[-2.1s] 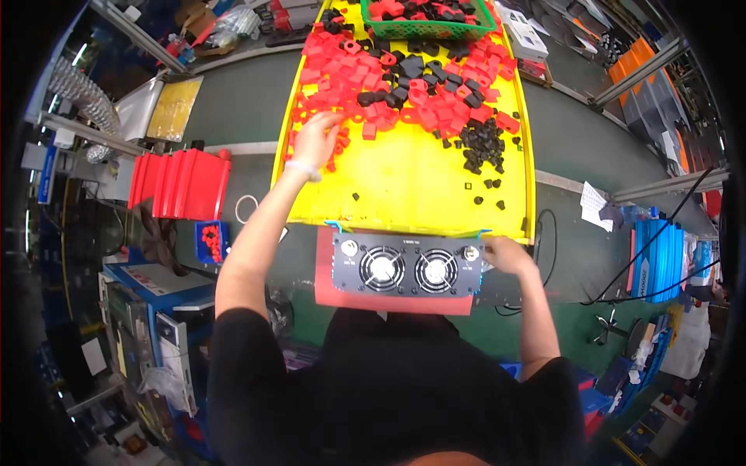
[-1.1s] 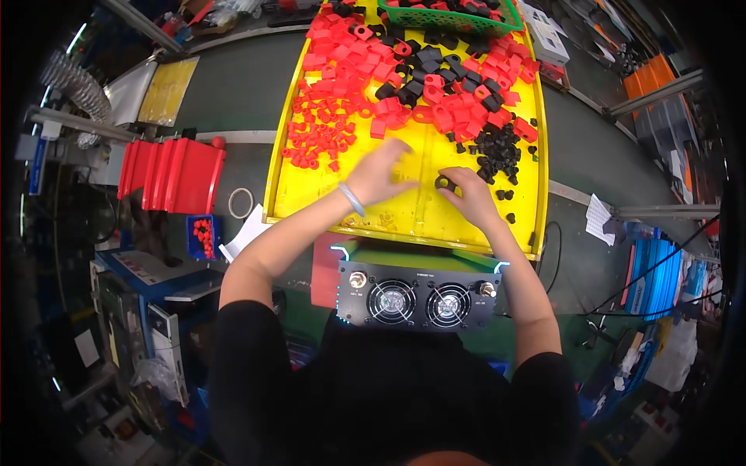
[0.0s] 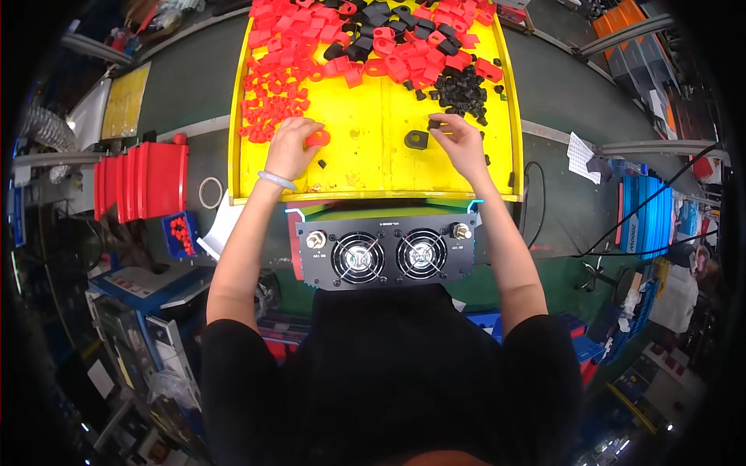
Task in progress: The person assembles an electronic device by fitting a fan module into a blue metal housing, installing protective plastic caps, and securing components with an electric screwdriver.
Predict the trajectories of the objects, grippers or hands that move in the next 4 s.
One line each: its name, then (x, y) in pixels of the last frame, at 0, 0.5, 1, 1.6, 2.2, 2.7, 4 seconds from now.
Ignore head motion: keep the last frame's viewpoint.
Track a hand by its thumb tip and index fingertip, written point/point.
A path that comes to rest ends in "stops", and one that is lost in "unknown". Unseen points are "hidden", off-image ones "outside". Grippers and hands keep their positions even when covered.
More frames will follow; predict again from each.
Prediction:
red plastic terminal cover: (317, 139) (320, 141) (320, 141) (321, 142) (319, 140) (316, 138) (332, 132)
black plastic terminal cover: (416, 140) (419, 141) (416, 140) (421, 141) (461, 150) (429, 136) (429, 139)
small red terminal knob: hidden (271, 137) (292, 138) (320, 140) (319, 138) (315, 136) (336, 129)
small black terminal knob: (435, 123) (417, 139) (415, 138) (421, 139) (462, 147) (429, 134) (429, 135)
left hand: (314, 144)/(317, 126) (271, 140)/(268, 132) (295, 142)/(286, 141) (325, 144)/(321, 135) (323, 142)/(321, 138) (319, 141)/(316, 136) (334, 140)/(330, 127)
right hand: (432, 131)/(430, 117) (425, 148)/(423, 134) (422, 148)/(420, 133) (423, 148)/(423, 134) (461, 153)/(467, 139) (429, 144)/(430, 129) (351, 130)/(347, 118)

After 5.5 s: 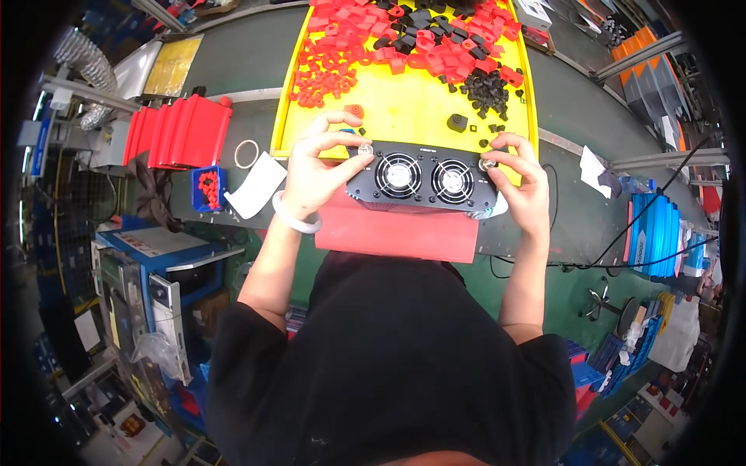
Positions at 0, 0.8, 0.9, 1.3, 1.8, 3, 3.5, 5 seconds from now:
left hand: (365, 163)/(362, 140) (344, 148)/(315, 84) (339, 151)/(315, 91) (346, 163)/(339, 112) (366, 171)/(369, 138) (341, 170)/(343, 134) (373, 156)/(359, 128) (362, 149)/(319, 75)
right hand: (489, 173)/(488, 158) (493, 166)/(516, 123) (492, 167)/(512, 128) (491, 170)/(499, 141) (496, 170)/(492, 164) (531, 171)/(503, 163) (520, 169)/(501, 161) (527, 161)/(512, 154)

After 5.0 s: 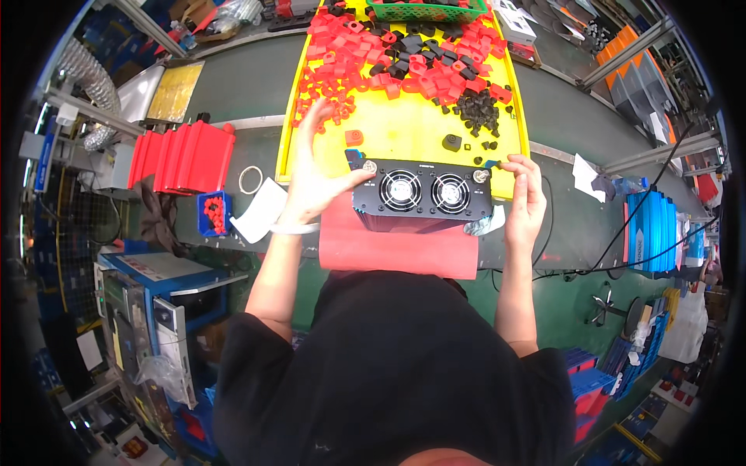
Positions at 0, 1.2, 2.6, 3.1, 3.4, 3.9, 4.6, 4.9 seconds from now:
red plastic terminal cover: (354, 137) (354, 137) (349, 140) (334, 147) (358, 162) (362, 162) (345, 169) (339, 165)
black plastic terminal cover: (451, 142) (451, 142) (452, 144) (505, 136) (488, 171) (480, 174) (478, 170) (486, 173)
small red terminal knob: (354, 135) (354, 135) (349, 138) (326, 139) (357, 154) (364, 157) (342, 165) (338, 159)
small black terminal knob: (451, 140) (451, 140) (452, 141) (508, 131) (492, 166) (483, 170) (479, 168) (488, 169)
left hand: (364, 172)/(321, 103) (363, 177)/(326, 107) (353, 145)/(351, 129) (335, 151)/(331, 117) (360, 174)/(365, 139) (362, 179)/(368, 142) (356, 176)/(358, 146) (342, 183)/(328, 142)
right hand: (519, 173)/(504, 167) (518, 169)/(498, 165) (450, 150)/(452, 133) (507, 143)/(508, 123) (494, 179)/(494, 155) (488, 183)/(485, 159) (489, 181)/(491, 156) (533, 202)/(546, 203)

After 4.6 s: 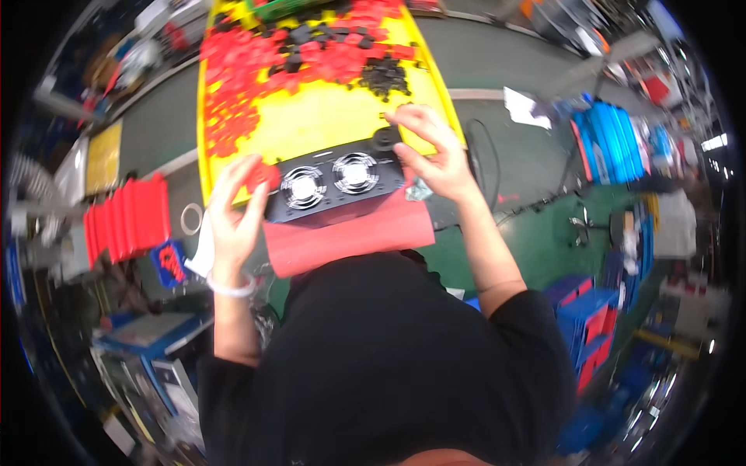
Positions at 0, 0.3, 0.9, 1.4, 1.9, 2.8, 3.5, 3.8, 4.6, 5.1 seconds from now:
red plastic terminal cover: (262, 178) (261, 173) (270, 171) (280, 163) (290, 156) (271, 169) (276, 169) (277, 169) (290, 176) (290, 175)
small red terminal knob: (259, 175) (259, 168) (270, 165) (284, 158) (295, 149) (275, 163) (281, 163) (282, 165) (290, 172) (288, 171)
black electric screwdriver: hidden (488, 149) (485, 171) (456, 264) (380, 49) (457, 182) (422, 191) (422, 191) hidden hidden
left hand: (269, 183)/(261, 154) (260, 193)/(234, 158) (278, 188)/(255, 156) (286, 182)/(272, 154) (292, 174)/(278, 148) (277, 182)/(258, 144) (285, 185)/(267, 156) (286, 185)/(268, 159) (292, 191)/(276, 160) (293, 193)/(276, 160)
right hand: (407, 145)/(401, 119) (477, 152)/(493, 150) (485, 164)/(495, 161) (596, 191)/(566, 163) (368, 22)/(339, 6) (467, 168)/(482, 168) (487, 148)/(500, 154) (395, 123)/(392, 105) (290, 184)/(279, 158) (283, 182)/(267, 144)

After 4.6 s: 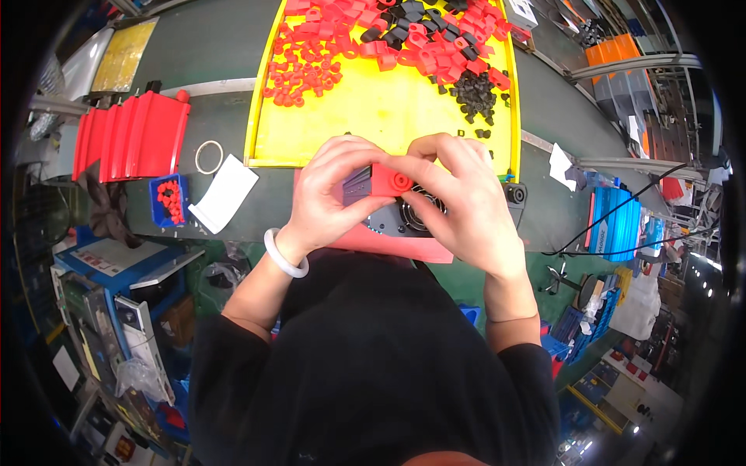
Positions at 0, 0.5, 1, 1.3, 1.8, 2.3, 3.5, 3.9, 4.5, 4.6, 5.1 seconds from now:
red plastic terminal cover: (392, 181) (393, 181) (393, 172) (379, 164) (328, 191) (296, 218) (281, 219) (277, 207) (352, 168) (362, 166) (392, 162)
small red terminal knob: (400, 181) (401, 181) (431, 171) (446, 118) (226, 118) (176, 176) hidden hidden hidden hidden hidden
small red terminal knob: hidden hidden hidden hidden hidden hidden (325, 82) (324, 75) (440, 92) (446, 102) (440, 149)
left hand: (388, 198)/(385, 158) (389, 201)/(388, 160) (393, 195)/(388, 151) (378, 189)/(362, 146) (337, 209)/(315, 180) (305, 232)/(287, 212) (290, 228)/(271, 211) (287, 218)/(263, 197) (357, 189)/(340, 148) (365, 186)/(351, 146) (389, 180)/(384, 141)
right hand: (402, 197)/(407, 168) (399, 195)/(404, 149) (439, 187)/(436, 147) (447, 136)/(437, 106) (241, 121)/(214, 106) (178, 178)/(178, 174) (339, 92)/(337, 90) (332, 60)/(308, 64) (441, 65)/(423, 65) (454, 78)/(434, 81) (445, 162)/(431, 134)

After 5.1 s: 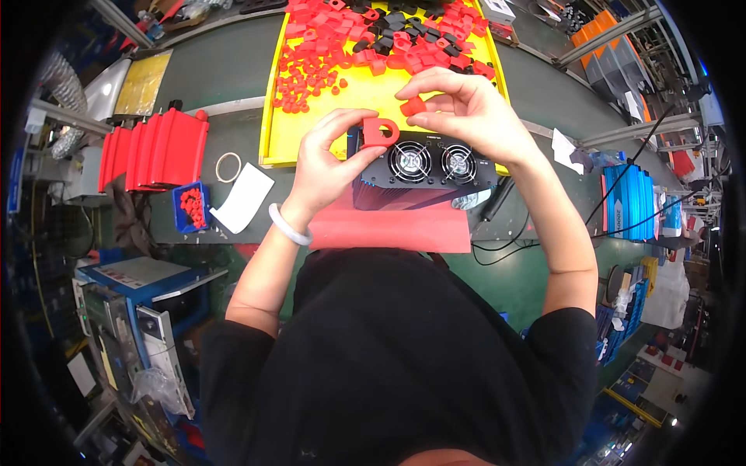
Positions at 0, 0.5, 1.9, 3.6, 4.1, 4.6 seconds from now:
red plastic terminal cover: (380, 133) (374, 138) (350, 140) (379, 133) stops
small red terminal knob: (413, 107) (383, 131) (352, 136) (386, 128) stops
black electric screwdriver: (498, 198) (498, 198) (505, 198) (484, 48) (471, 34) (593, 77)
left hand: (380, 149)/(371, 116) (378, 156)/(367, 123) (351, 156)/(341, 126) (381, 153)/(369, 121) stops
right hand: (419, 117)/(403, 97) (399, 136)/(386, 118) (499, 193)/(503, 199) (502, 58)/(444, 38) (465, 45)/(420, 37) (660, 150)/(567, 36)

